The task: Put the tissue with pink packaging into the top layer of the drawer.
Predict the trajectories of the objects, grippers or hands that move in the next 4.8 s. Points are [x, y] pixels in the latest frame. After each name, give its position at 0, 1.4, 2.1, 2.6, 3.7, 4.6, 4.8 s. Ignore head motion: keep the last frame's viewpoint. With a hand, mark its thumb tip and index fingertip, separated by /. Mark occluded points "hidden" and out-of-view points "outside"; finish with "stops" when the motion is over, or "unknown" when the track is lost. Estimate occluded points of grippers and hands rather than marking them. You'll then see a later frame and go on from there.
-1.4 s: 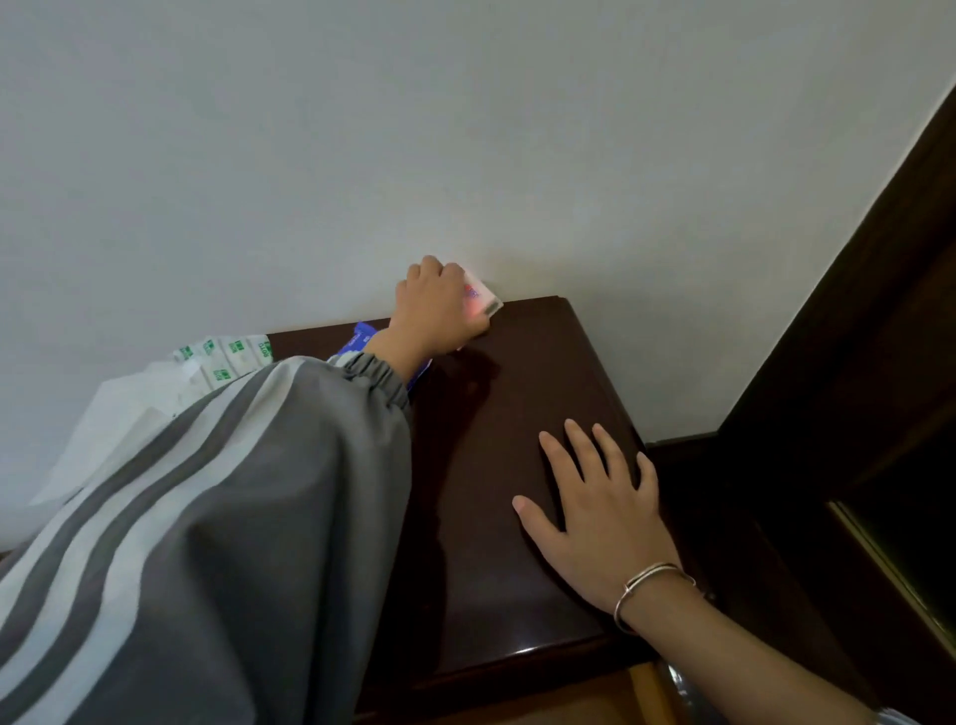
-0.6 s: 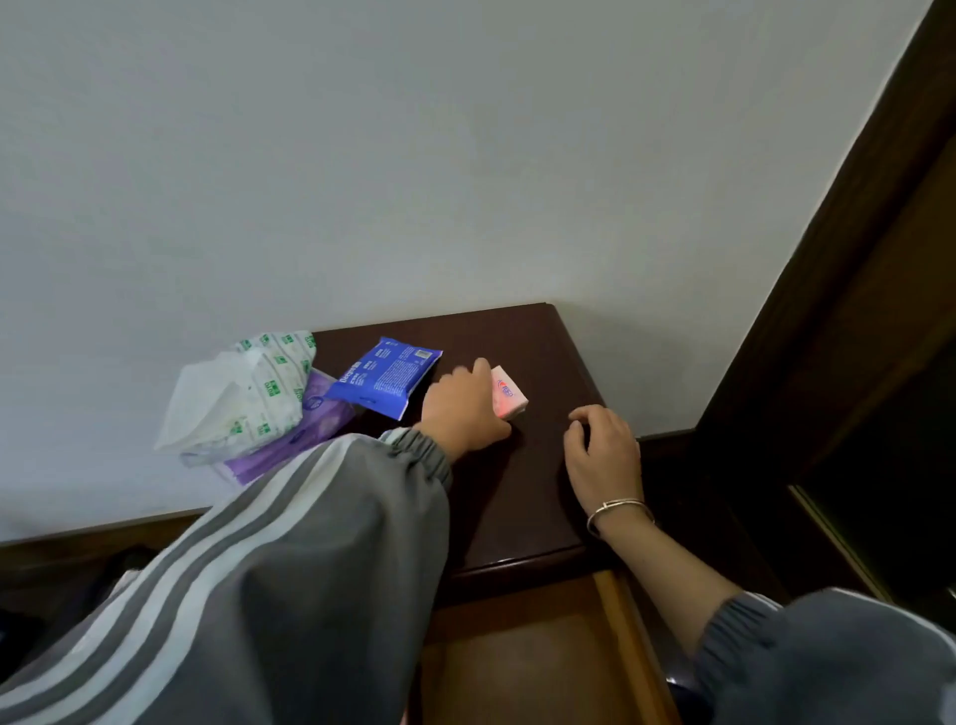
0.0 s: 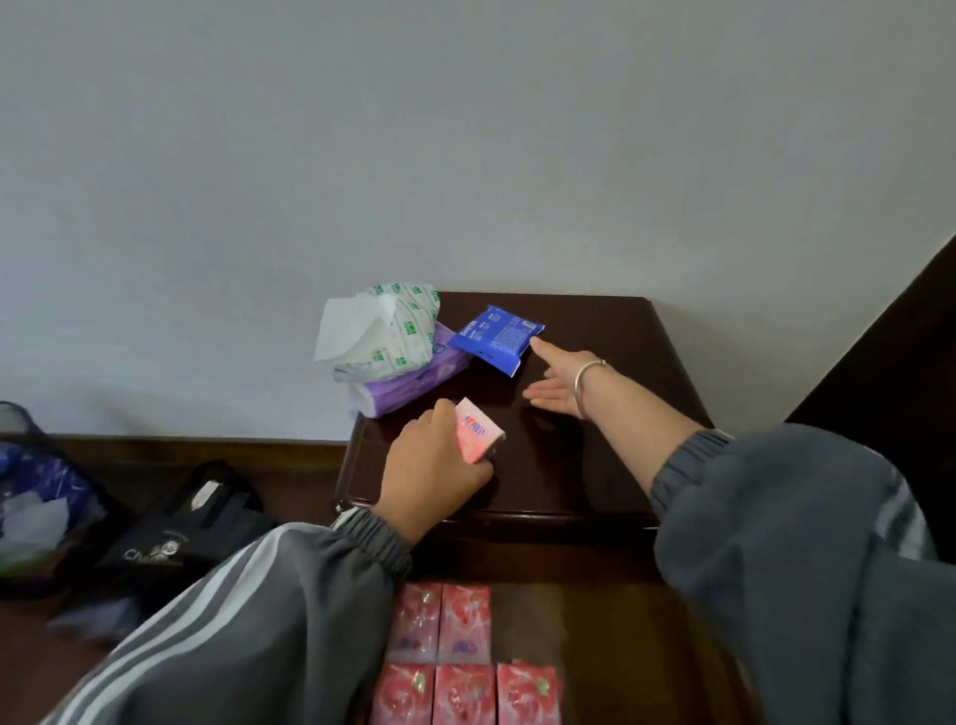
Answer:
pink pocket tissue pack: [475, 431] [442, 606] [414, 648] [421, 648] [476, 667] outside outside
pink pocket tissue pack: [527, 695] [527, 695] [527, 695] [527, 695] [574, 632] [565, 693] [542, 677]
blue wet wipes pack: [497, 338] [667, 704] [668, 681] outside stops
left hand: [489, 458]/[453, 432] [486, 620]/[444, 591] [458, 649]/[419, 623] [464, 657]/[428, 625] [465, 649]/[489, 651] [516, 701]/[529, 695] outside/[517, 675]
right hand: [525, 340]/[540, 376] [707, 713]/[729, 684] [576, 687]/[587, 699] [538, 654]/[528, 636] [614, 667]/[587, 642] [531, 645]/[539, 637] [508, 624]/[529, 628]

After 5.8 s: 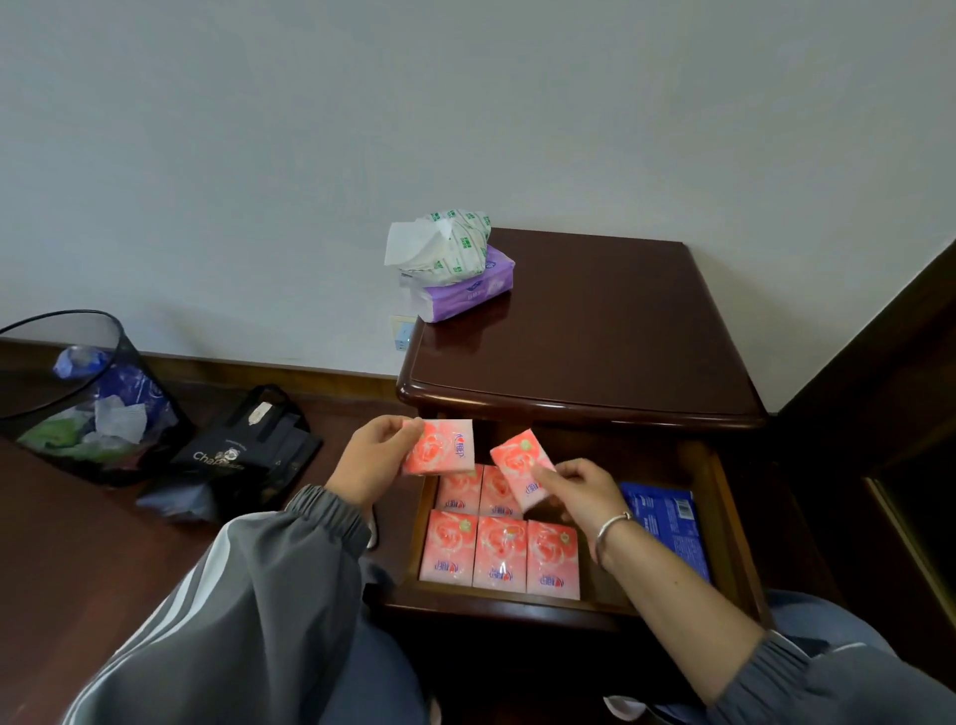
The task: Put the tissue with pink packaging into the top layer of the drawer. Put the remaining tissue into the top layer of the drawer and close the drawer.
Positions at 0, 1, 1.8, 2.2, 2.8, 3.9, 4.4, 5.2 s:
pink pocket tissue pack: [439, 445] [453, 486] [463, 478] hidden hidden [463, 478] stops
pink pocket tissue pack: [523, 468] [487, 460] [497, 495] [507, 486] stops
white and green tissue pack: [445, 247] [445, 247] [445, 247] [445, 247] [445, 247] [445, 247] [430, 252] [727, 448]
purple tissue pack: [466, 286] [466, 286] [466, 286] [466, 286] [466, 286] [466, 286] [476, 263] [744, 525]
left hand: [420, 419]/[423, 431] [424, 453]/[417, 437] [456, 467]/[465, 428] [486, 486]/[493, 444] [518, 486]/[519, 437] [467, 315]/[453, 261] [436, 295]/[435, 288] [639, 523]/[653, 491]
right hand: [532, 467]/[544, 472] [492, 459]/[497, 462] [476, 466]/[484, 469] [590, 517]/[590, 473] [573, 536]/[578, 513] [602, 370]/[617, 344] [603, 372]/[617, 347] [744, 489]/[706, 479]

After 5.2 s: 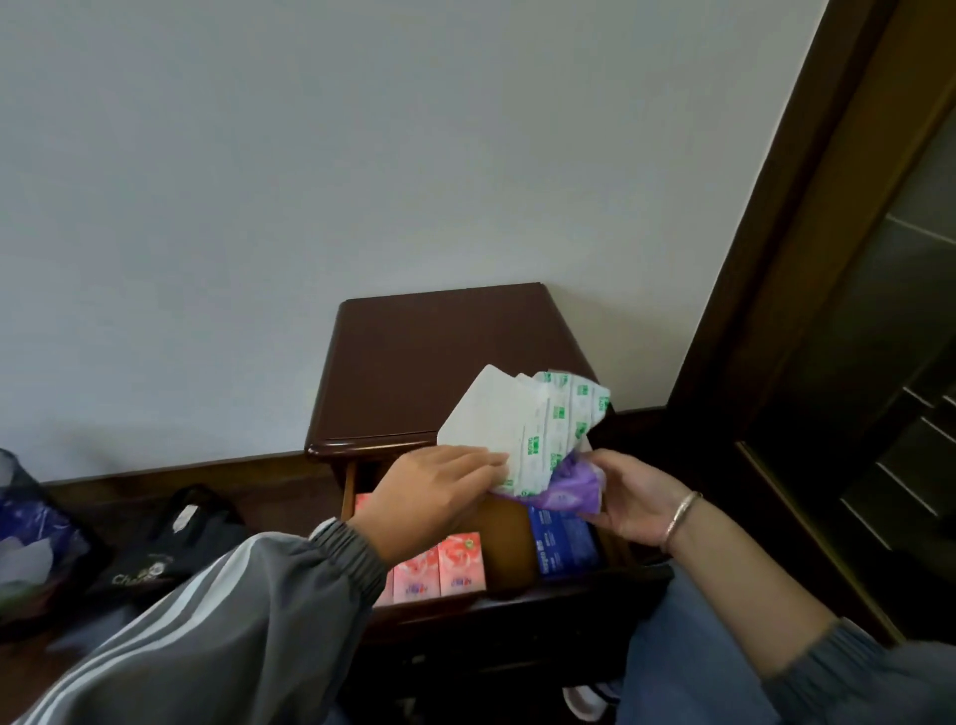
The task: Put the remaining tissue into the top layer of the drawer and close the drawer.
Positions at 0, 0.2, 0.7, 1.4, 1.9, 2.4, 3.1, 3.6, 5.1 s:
white and green tissue pack: [538, 429] [523, 462] [498, 491] [478, 485] [448, 495] hidden hidden hidden hidden
purple tissue pack: [568, 484] [572, 508] [631, 484] [603, 500] [501, 485] [469, 486] [462, 487] [462, 489] hidden
upper wooden drawer: [493, 546] [493, 546] [493, 546] [493, 546] [493, 546] [493, 546] [493, 546] [479, 527] [467, 458]
left hand: [494, 502]/[499, 475] [488, 520]/[483, 510] [487, 552]/[492, 529] [495, 521]/[472, 530] [386, 510]/[389, 489] [356, 572]/[340, 558] [363, 580]/[341, 553] [359, 643]/[328, 506] [374, 476]/[347, 432]
right hand: [568, 459]/[548, 460] [587, 493]/[568, 492] [676, 495]/[667, 492] [640, 508]/[625, 498] [514, 503]/[515, 491] [486, 502]/[494, 515] [490, 506]/[491, 502] [604, 629]/[588, 498] [549, 450]/[571, 401]

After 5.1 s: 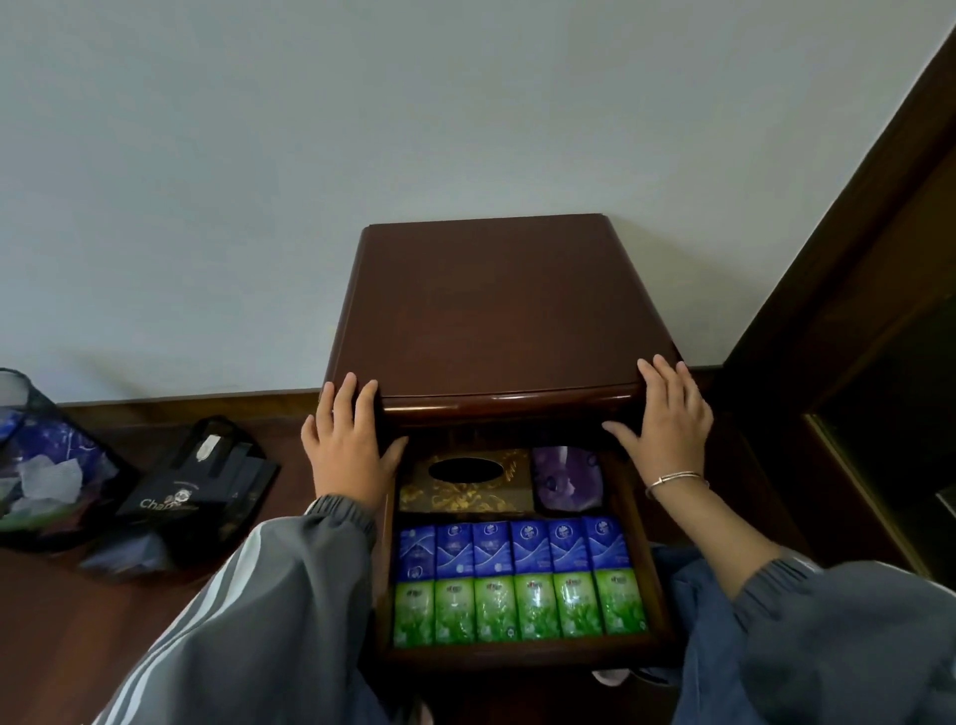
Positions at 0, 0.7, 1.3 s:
lower wooden drawer: [515, 553] [518, 557] [508, 485]
left hand: [401, 440]/[370, 388] [371, 600]/[432, 633] [360, 511]/[418, 517]
right hand: [608, 424]/[642, 368] [668, 603]/[614, 641] [670, 498]/[603, 512]

